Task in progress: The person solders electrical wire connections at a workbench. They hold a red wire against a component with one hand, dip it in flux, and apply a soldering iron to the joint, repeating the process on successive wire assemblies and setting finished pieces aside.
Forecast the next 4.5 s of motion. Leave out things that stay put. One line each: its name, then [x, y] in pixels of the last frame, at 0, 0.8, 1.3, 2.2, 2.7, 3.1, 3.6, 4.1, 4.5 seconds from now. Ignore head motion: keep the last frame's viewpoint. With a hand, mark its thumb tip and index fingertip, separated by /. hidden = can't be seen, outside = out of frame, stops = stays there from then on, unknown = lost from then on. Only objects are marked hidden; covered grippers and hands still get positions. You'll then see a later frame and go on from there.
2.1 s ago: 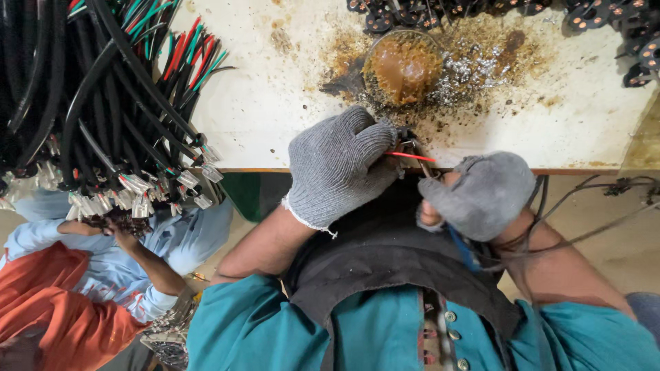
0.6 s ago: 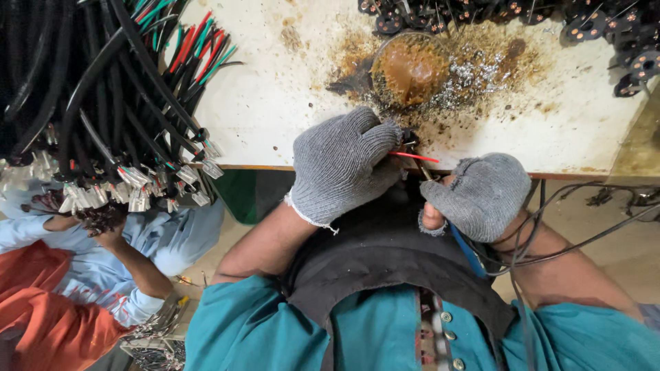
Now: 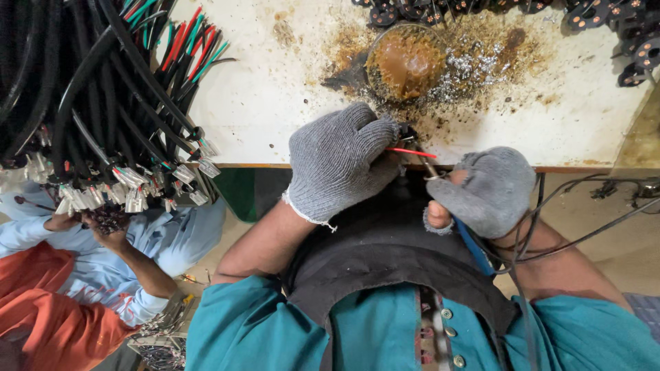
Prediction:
blue-handled soldering iron: [452, 210] [460, 212] [459, 213] [455, 214] [476, 209] [484, 163] [477, 156] [516, 147] [488, 165]
black cable with red and green wires and round socket: [389, 147] [389, 147] [388, 146] [387, 146] [387, 147] [387, 149] [389, 149] [384, 169] [386, 164]
left hand: [395, 158]/[388, 140] [396, 156]/[387, 139] [395, 158]/[388, 137] [394, 159]/[387, 138] [394, 159]/[385, 140] [396, 160]/[386, 142] [399, 159]/[384, 146] [401, 187]/[394, 158] [392, 170]/[391, 166]
right hand: [426, 200]/[433, 187] [433, 198]/[436, 185] [430, 204]/[436, 191] [426, 202]/[429, 191] [445, 195]/[453, 184] [448, 156]/[462, 143] [413, 160]/[461, 134] [429, 157]/[457, 149] [409, 191]/[434, 165]

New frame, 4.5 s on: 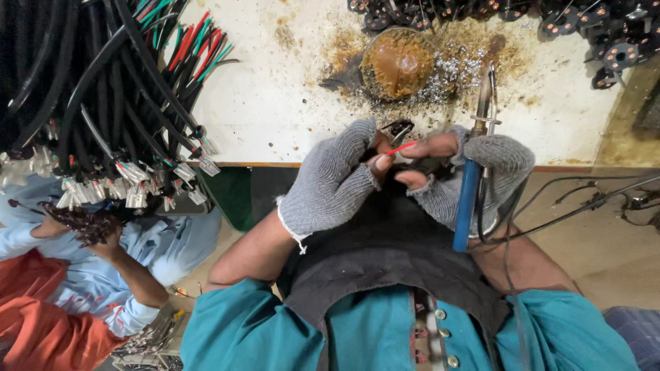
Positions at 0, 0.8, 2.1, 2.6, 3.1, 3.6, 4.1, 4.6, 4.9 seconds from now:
blue-handled soldering iron: [475, 157] [485, 156] [508, 141] [506, 141] [483, 188] [439, 171] [445, 157] [443, 160] [443, 163]
black cable with red and green wires and round socket: [379, 154] [389, 161] [326, 65] [325, 74] [364, 183] [383, 164] [387, 145] stops
left hand: [386, 159]/[385, 157] [395, 177]/[395, 162] [362, 66]/[342, 68] [361, 77]/[340, 79] [382, 213]/[368, 205] [383, 190]/[371, 177] [389, 157]/[377, 149] stops
right hand: [402, 184]/[425, 158] [412, 169]/[439, 146] [438, 137]/[477, 129] [441, 135]/[480, 131] [411, 184]/[428, 154] [411, 156]/[408, 155] [407, 156]/[412, 147] [404, 151]/[412, 148] [413, 158]/[409, 149]

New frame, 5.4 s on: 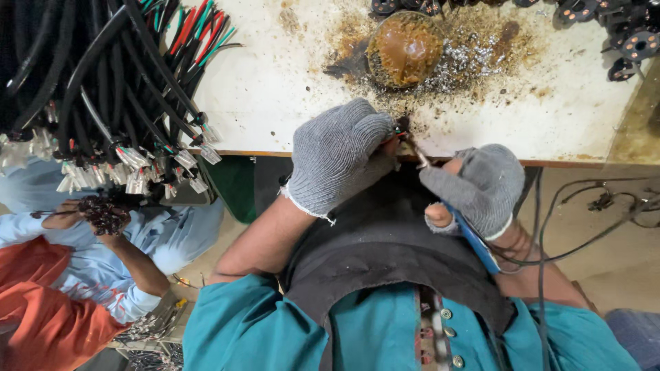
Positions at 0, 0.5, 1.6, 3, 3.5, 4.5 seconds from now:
right hand: [415, 202]/[422, 171] [419, 193]/[425, 192] [426, 194]/[427, 179] [425, 194]/[428, 180] [426, 193]/[431, 181] [420, 188]/[425, 176]

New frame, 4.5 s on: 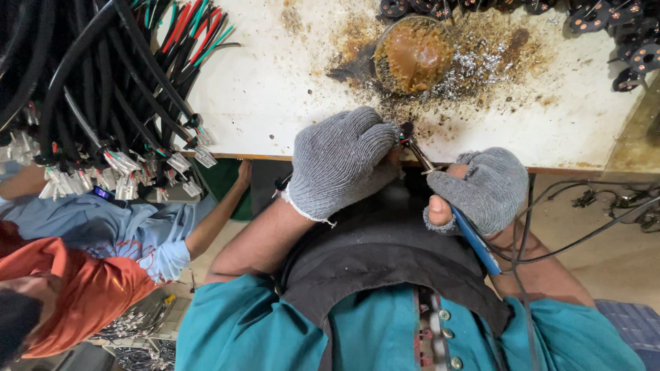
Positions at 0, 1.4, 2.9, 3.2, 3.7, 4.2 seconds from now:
blue-handled soldering iron: [451, 204] [491, 146] [468, 164] [486, 168] [480, 166] [535, 177]
black cable with red and green wires and round socket: [397, 138] [395, 137] [397, 140] [398, 146] [352, 171] hidden
left hand: [394, 155]/[391, 139] [392, 157]/[390, 138] [394, 159]/[390, 142] [394, 158]/[387, 149] [339, 195]/[339, 168] [475, 84]/[486, 30]
right hand: [425, 197]/[430, 185] [425, 152]/[466, 130] [414, 155]/[426, 148] [418, 161]/[428, 150] [427, 163]/[437, 154] [457, 164]/[465, 151]

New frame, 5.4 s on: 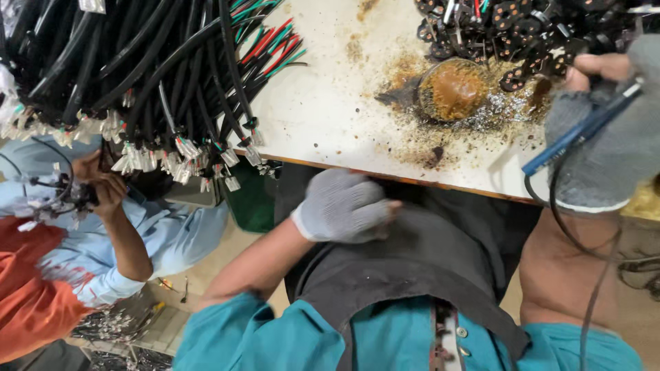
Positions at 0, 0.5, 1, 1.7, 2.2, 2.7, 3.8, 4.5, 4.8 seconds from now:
blue-handled soldering iron: [598, 118] [532, 181] [516, 189] [507, 189] [515, 182] [527, 179] [460, 220] stops
round black socket with copper contacts: hidden [470, 160] [443, 179] [440, 176] [442, 178] hidden [440, 164] [438, 155] [437, 155]
left hand: [385, 219]/[381, 209] [273, 152]/[262, 149] [414, 229]/[402, 198] [432, 193]/[433, 172] [414, 200]/[427, 183] [418, 192]/[436, 169] [425, 167]/[451, 152] [423, 172]/[449, 139] [421, 168]/[447, 138]
right hand: [574, 81]/[599, 65] [485, 159]/[503, 161] [455, 185]/[473, 177] [453, 181]/[459, 173] [450, 188]/[467, 177] [478, 163]/[481, 154] [439, 222]/[464, 223] [440, 216]/[454, 192] [438, 218]/[456, 195]

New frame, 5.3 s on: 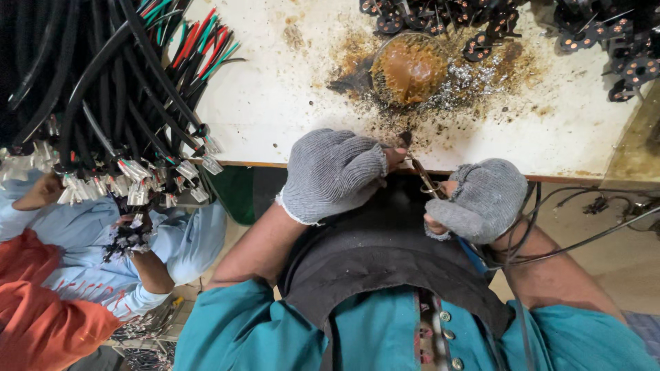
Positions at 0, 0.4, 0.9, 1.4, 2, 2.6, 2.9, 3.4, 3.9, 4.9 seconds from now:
blue-handled soldering iron: [449, 212] [438, 205] [481, 210] [470, 184] [451, 162] [450, 161] [493, 190] [471, 210] [491, 225] [486, 206]
round black socket with copper contacts: [401, 155] [398, 154] [390, 152] [371, 164] [399, 146] stops
black cable with red, green and black wires: hidden hidden hidden hidden hidden [108, 60] [335, 177] [384, 210] [372, 210] [379, 212]
left hand: [380, 174]/[399, 154] [381, 179]/[406, 147] [378, 167]/[388, 149] [378, 171]/[377, 168] [359, 170]/[360, 170] [133, 65]/[96, 35] [301, 201]/[303, 188] [386, 228]/[383, 191] [394, 226]/[407, 199] [398, 230]/[395, 216]
right hand: [426, 216]/[455, 214] [419, 213]/[441, 206] [447, 193]/[456, 185] [428, 173]/[430, 170] [401, 151]/[432, 152] [398, 151]/[427, 148] [409, 178]/[434, 164] [409, 208]/[415, 202] [412, 224]/[426, 215] [418, 214]/[432, 208]

